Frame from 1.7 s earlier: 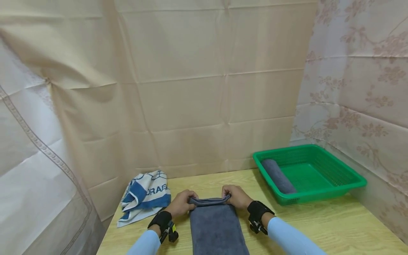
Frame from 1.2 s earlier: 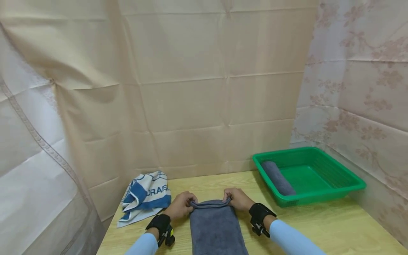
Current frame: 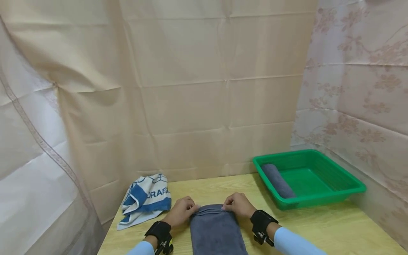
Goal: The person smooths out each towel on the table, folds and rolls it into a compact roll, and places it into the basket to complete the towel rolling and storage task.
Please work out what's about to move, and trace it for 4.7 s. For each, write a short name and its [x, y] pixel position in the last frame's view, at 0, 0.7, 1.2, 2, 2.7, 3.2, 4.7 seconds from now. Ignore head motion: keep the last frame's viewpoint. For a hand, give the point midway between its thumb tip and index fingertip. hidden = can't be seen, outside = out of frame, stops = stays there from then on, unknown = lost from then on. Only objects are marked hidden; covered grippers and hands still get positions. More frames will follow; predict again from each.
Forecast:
left hand: [199, 210] [200, 214] [198, 213] [197, 218] [200, 218] [200, 221] [201, 214]
right hand: [223, 208] [225, 211] [225, 208] [230, 212] [229, 212] [229, 217] [229, 210]

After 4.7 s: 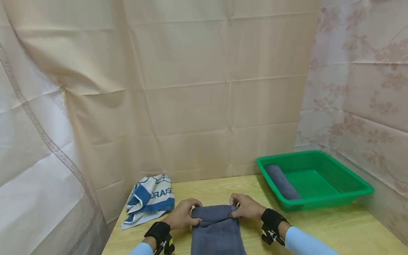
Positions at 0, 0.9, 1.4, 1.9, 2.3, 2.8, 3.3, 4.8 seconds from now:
left hand: [204, 215] [199, 211] [197, 214] [198, 209] [198, 215] [199, 219] [202, 218] [203, 216]

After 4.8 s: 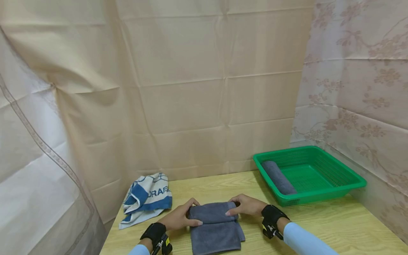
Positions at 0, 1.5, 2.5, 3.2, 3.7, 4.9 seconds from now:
left hand: [201, 214] [200, 211] [199, 213] [202, 221] [203, 222] [204, 225]
right hand: [227, 211] [226, 212] [227, 220] [226, 221] [227, 224] [219, 226]

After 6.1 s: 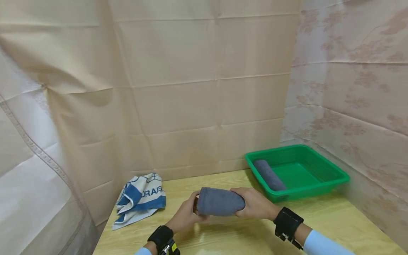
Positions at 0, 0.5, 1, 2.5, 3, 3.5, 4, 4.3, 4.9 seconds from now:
gray towel: [220, 203] [243, 186] [257, 174] [270, 166] [277, 162] [291, 161] [285, 163] [284, 163] [282, 167]
left hand: [208, 202] [232, 206] [257, 192] [275, 195] stops
right hand: [231, 202] [252, 189] [267, 180] [280, 172] [286, 169] [299, 166] [292, 172] [291, 168] [287, 175]

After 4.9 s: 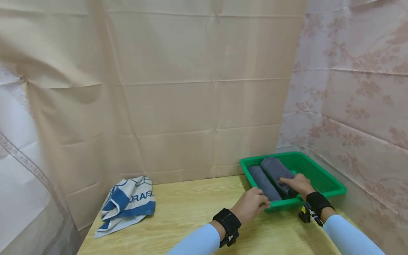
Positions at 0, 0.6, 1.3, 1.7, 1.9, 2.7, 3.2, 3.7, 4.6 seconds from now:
left hand: [270, 206] [270, 206] [270, 206] [270, 206] [270, 207] [222, 204] [153, 209] [147, 210] unknown
right hand: [283, 183] [285, 184] [283, 184] [279, 179] [277, 179] [270, 175] [239, 177] [212, 191] unknown

